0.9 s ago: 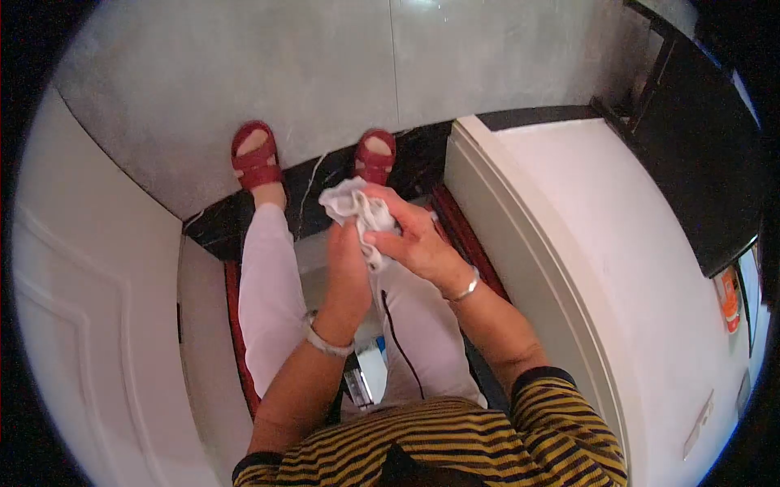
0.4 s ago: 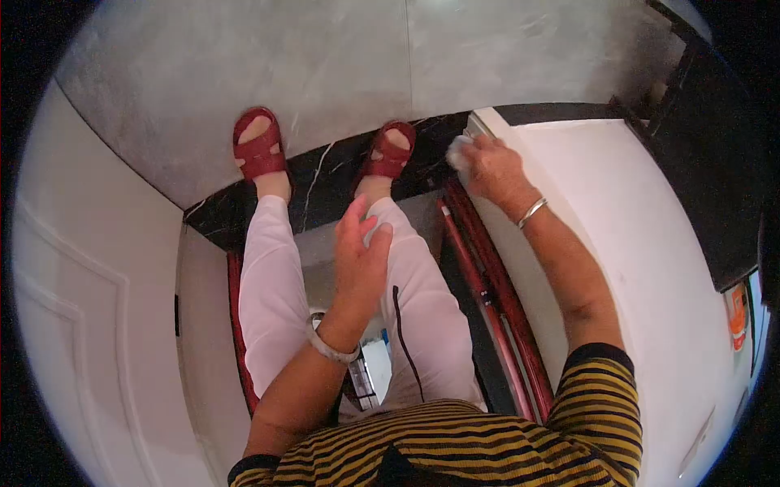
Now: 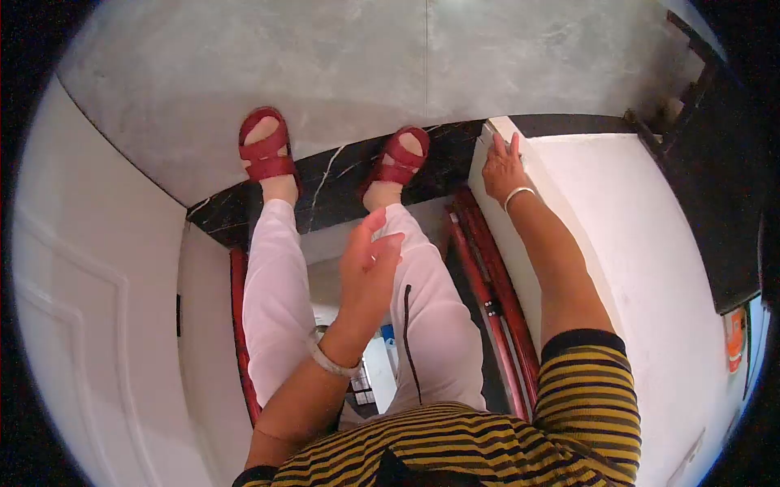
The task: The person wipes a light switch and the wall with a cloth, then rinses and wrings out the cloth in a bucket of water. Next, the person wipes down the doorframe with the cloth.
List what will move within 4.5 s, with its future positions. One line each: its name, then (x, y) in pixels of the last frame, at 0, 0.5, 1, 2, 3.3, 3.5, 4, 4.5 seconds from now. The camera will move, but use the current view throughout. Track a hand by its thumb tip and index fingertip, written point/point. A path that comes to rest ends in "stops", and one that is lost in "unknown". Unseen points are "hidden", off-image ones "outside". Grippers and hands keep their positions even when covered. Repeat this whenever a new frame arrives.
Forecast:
white cloth: (492, 141) (485, 137) (478, 130) (581, 347) (582, 402) (584, 433) outside outside
left hand: (397, 238)/(382, 211) (398, 240)/(391, 213) (387, 239)/(385, 215) (356, 241)/(365, 210) (344, 316)/(340, 282) (327, 394)/(323, 349) outside outside
right hand: (490, 174)/(493, 162) (483, 168)/(487, 161) (475, 155)/(477, 146) (566, 380)/(575, 362) (573, 422)/(579, 414) (573, 451)/(579, 444) outside outside

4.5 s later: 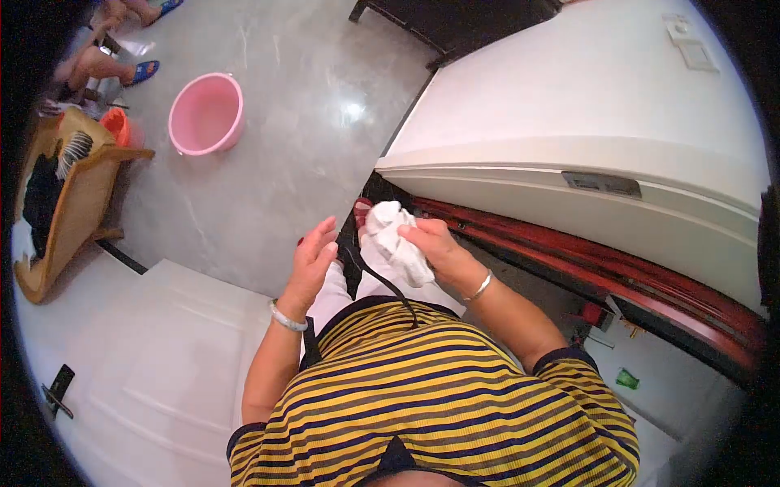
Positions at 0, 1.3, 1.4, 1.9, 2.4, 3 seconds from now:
white cloth: (397, 241) (438, 253) (436, 251) (416, 240) (384, 151) (253, 81)
left hand: (334, 244)/(335, 221) outside outside outside (232, 165)/(237, 144) (149, 193)/(153, 186)
right hand: (399, 229)/(388, 234) (446, 237)/(432, 244) (444, 236)/(430, 242) (424, 222)/(411, 231) (391, 133)/(375, 136) (250, 72)/(249, 78)

